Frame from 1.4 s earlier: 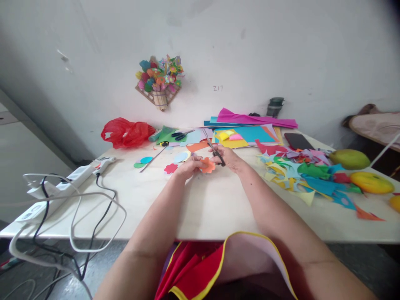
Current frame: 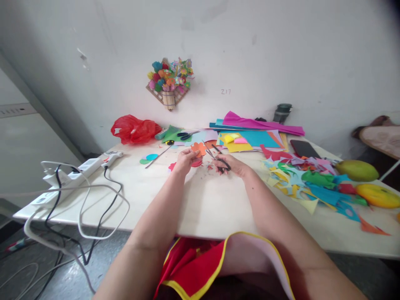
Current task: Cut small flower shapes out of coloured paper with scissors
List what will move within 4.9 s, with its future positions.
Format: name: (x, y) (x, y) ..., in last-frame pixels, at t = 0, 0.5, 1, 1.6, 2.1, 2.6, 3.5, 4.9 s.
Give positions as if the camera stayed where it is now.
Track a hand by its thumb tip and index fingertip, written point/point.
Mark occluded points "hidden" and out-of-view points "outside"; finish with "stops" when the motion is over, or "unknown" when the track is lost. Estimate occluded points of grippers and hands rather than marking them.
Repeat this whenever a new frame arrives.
orange paper flower: (199, 149) (199, 151) (199, 151) (199, 151) (200, 151) (200, 152) (196, 158) (199, 159)
left hand: (201, 151)/(193, 155) (202, 153)/(195, 155) (203, 153)/(195, 155) (202, 153)/(195, 155) (201, 153)/(197, 153) (201, 154)/(199, 152) (196, 159)/(196, 158) (199, 162)/(199, 159)

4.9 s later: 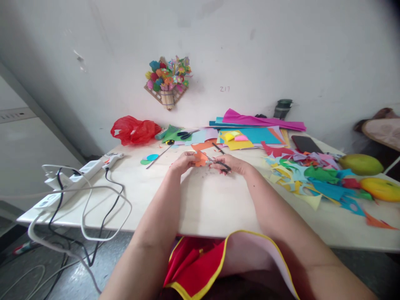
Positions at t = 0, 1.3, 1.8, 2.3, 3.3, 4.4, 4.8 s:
orange paper flower: (200, 158) (200, 158) (200, 159) (200, 158) (198, 156) (194, 152) (195, 154)
left hand: (200, 160)/(200, 158) (199, 160)/(199, 158) (199, 160)/(199, 158) (198, 160)/(198, 158) (197, 158)/(195, 157) (192, 153)/(192, 152) (193, 155)/(192, 154)
right hand: (209, 168)/(214, 169) (209, 166)/(214, 168) (209, 166)/(214, 168) (210, 167)/(214, 168) (210, 169)/(213, 169) (211, 170)/(214, 171) (210, 176)/(213, 173)

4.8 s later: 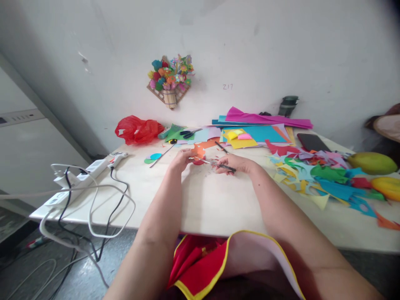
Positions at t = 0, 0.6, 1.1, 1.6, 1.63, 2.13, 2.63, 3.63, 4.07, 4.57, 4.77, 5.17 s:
right hand: (213, 175)/(216, 172) (212, 174)/(216, 172) (210, 175)/(216, 172) (210, 175)/(215, 172) (210, 175)/(215, 172) (210, 174)/(215, 171) (211, 174)/(214, 171) (211, 176)/(215, 172) (215, 181)/(219, 177) (219, 175)/(224, 174) (216, 175)/(220, 172) (213, 175)/(218, 172)

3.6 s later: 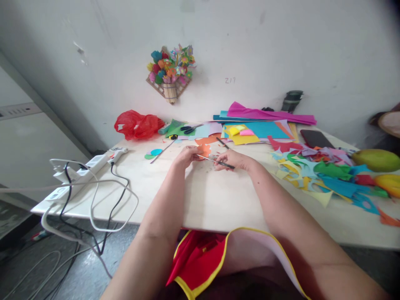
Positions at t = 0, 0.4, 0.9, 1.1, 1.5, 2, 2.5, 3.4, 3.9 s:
black-handled metal scissors: (217, 162) (218, 166) (227, 162) (223, 162) (220, 161) stops
right hand: (213, 172)/(217, 168) (216, 177)/(220, 173) (220, 171)/(226, 170) (218, 171)/(222, 168) (215, 171)/(219, 168) stops

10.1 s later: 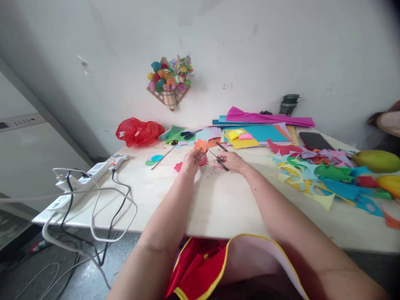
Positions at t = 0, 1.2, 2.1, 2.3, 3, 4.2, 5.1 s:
orange paper flower: (201, 147) (203, 146) (205, 146) (203, 146) (209, 149) (211, 149) (206, 151)
black-handled metal scissors: hidden (217, 157) (225, 154) (227, 153) (223, 164) stops
left hand: (200, 149)/(199, 147) (203, 150)/(203, 148) (205, 149)/(203, 149) (204, 147)/(202, 148) (209, 151)/(206, 151) (212, 151)/(206, 153) (207, 153)/(205, 151)

